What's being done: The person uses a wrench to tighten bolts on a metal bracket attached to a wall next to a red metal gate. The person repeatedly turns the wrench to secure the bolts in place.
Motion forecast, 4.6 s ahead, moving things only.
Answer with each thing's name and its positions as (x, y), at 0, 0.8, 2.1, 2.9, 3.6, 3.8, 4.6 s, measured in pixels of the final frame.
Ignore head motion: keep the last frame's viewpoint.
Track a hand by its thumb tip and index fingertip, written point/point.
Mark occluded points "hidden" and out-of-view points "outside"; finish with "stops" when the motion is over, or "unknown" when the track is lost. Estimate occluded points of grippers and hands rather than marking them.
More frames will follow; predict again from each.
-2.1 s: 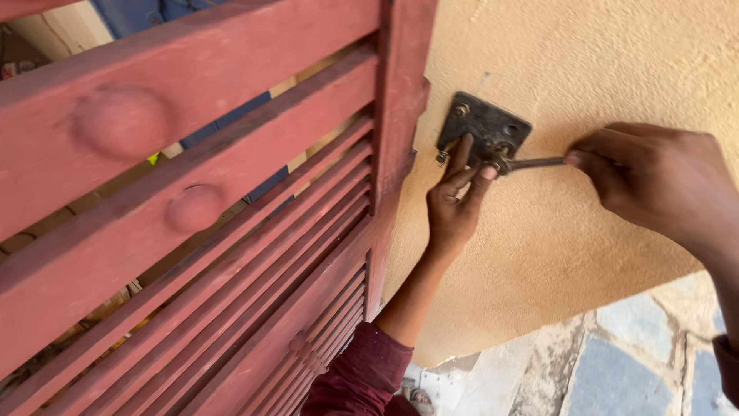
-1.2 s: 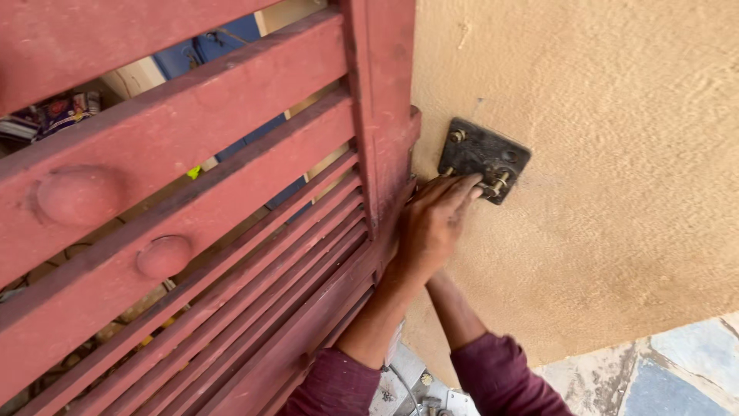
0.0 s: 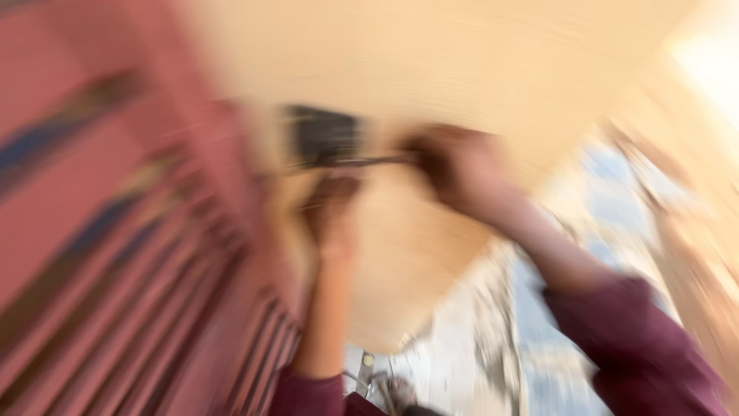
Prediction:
steel open-ended wrench: (387, 161) hidden (463, 160) (467, 226) (446, 150) (455, 155) (453, 222)
left hand: (363, 164)/(368, 152) (428, 196)/(425, 181) (407, 166)/(407, 155) (418, 209)/(423, 198) (404, 170)/(404, 157) (404, 170)/(404, 157) (413, 204)/(412, 189)
right hand: (404, 155)/(403, 148) (372, 212)/(377, 209) (489, 157)/(492, 165) (481, 241)/(481, 242) (457, 149)/(469, 146) (481, 167)/(490, 167) (465, 233)/(465, 226)

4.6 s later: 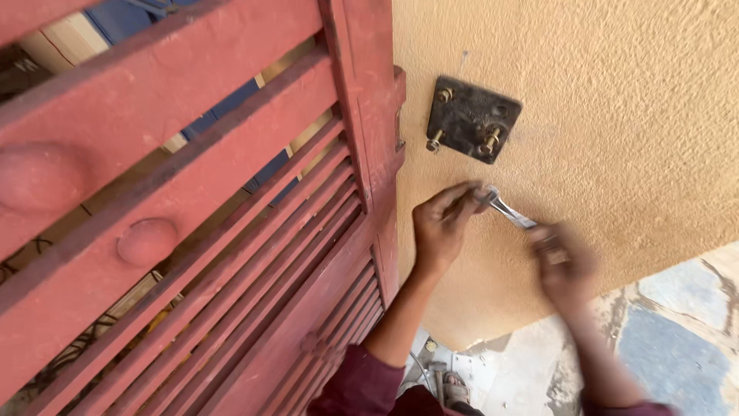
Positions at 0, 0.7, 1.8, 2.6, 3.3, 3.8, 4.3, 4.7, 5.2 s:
steel open-ended wrench: (521, 221) (545, 146) (500, 231) (528, 143) (527, 193) (526, 220) (541, 139) (534, 141) (525, 181)
left hand: (480, 196)/(481, 181) (497, 165)/(503, 153) (465, 190)/(462, 175) (478, 166)/(478, 152) (485, 167)/(479, 153) (467, 188)/(467, 171) (479, 167)/(481, 154) (480, 167)/(483, 154) (473, 162)/(475, 154)
right hand: (532, 234)/(534, 227) (562, 138)/(573, 133) (507, 244)/(509, 234) (542, 143)/(562, 142) (457, 207)/(462, 192) (532, 248)/(525, 232) (556, 146)/(573, 134) (557, 152)/(571, 140) (531, 200)/(529, 200)

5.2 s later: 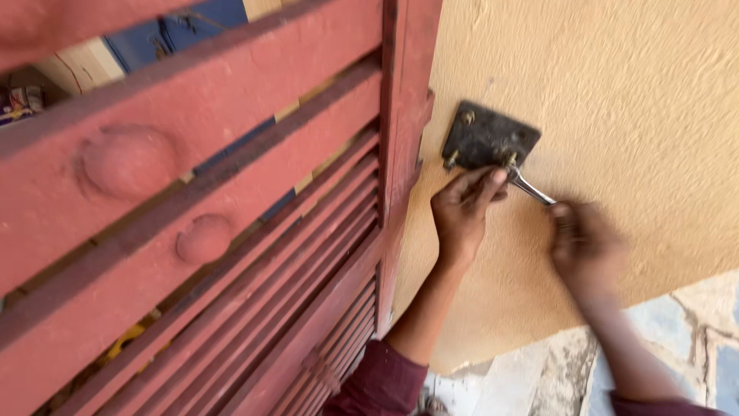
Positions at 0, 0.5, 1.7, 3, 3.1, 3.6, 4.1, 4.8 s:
steel open-ended wrench: (540, 196) (462, 245) hidden (566, 160) (561, 164) (521, 207) (510, 242) (528, 149)
left hand: (497, 176)/(496, 168) (483, 209)/(480, 202) (499, 177)/(495, 166) (518, 181)/(492, 142) (513, 175)/(508, 153) (510, 178)/(510, 170) (495, 184)/(492, 171) (497, 175)/(498, 163)
right hand: (546, 213)/(543, 214) (460, 254)/(455, 243) (466, 229)/(462, 223) (585, 159)/(605, 157) (577, 161)/(592, 157) (521, 220)/(512, 222) (521, 257)/(521, 238) (541, 133)/(550, 133)

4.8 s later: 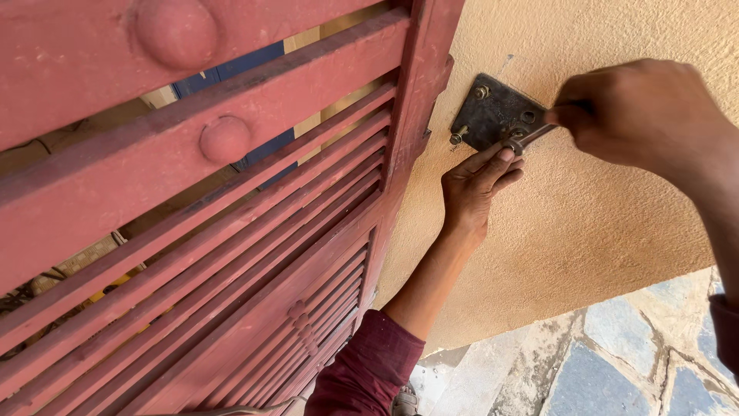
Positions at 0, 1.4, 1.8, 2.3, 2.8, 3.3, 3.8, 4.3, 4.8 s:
steel open-ended wrench: (543, 129) (591, 167) (559, 142) (560, 153) (488, 194) (603, 189) (551, 133) (542, 122) (531, 109)
right hand: (558, 113)/(566, 115) (618, 171)/(625, 170) (585, 136)/(594, 135) (585, 154)/(593, 163) (476, 198)/(473, 201) (620, 176)/(619, 174) (565, 123)/(574, 119) (554, 97)/(559, 91) (522, 82)/(535, 74)

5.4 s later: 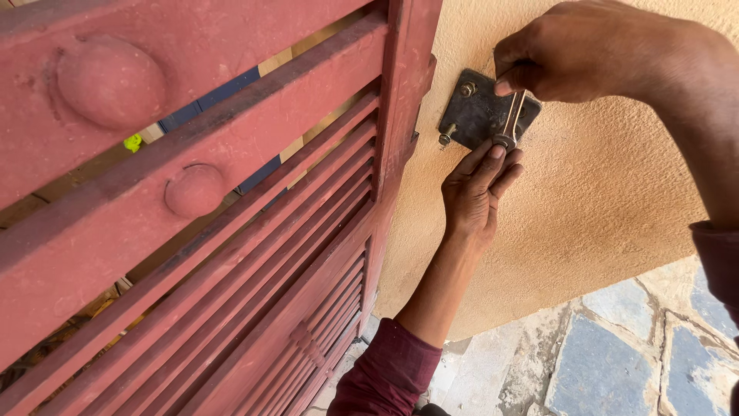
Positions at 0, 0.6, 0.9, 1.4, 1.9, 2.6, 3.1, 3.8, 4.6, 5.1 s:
steel open-ended wrench: (516, 106) (552, 138) (513, 168) (474, 198) (582, 147) (549, 148) (553, 147) (558, 147) (532, 129) (530, 183)
right hand: (507, 78)/(508, 72) (580, 121)/(586, 133) (463, 200)/(461, 193) (447, 232)/(449, 218) (608, 151)/(619, 152) (569, 135)/(576, 140) (451, 190)/(443, 192) (581, 149)/(592, 144) (549, 113)/(563, 116) (533, 191)/(533, 193)

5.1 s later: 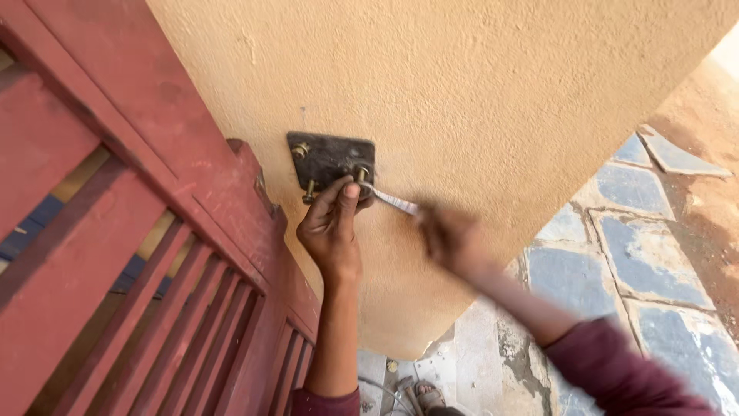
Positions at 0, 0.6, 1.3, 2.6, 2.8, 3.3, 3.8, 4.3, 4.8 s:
steel open-ended wrench: (404, 206) (401, 261) (376, 160) hidden hidden (449, 182) (384, 160) (389, 168) (380, 175)
brass hex bolt: (361, 180) (373, 169) (356, 179) (379, 179) (368, 181) (366, 176) (367, 177) (368, 181) (362, 182)
left hand: (354, 186)/(351, 177) (361, 194)/(355, 178) (354, 196)/(355, 181) (377, 194)/(370, 180) (360, 197)/(355, 183) (357, 198)/(359, 182) (364, 194)/(362, 180) (361, 197)/(356, 182) (359, 199)/(358, 185)
right hand: (410, 212)/(412, 213) (401, 264)/(391, 252) (386, 148)/(390, 140) (374, 226)/(371, 227) (346, 235)/(343, 226) (481, 180)/(486, 167) (397, 143)/(404, 123) (385, 156)/(401, 146) (383, 150)/(404, 150)

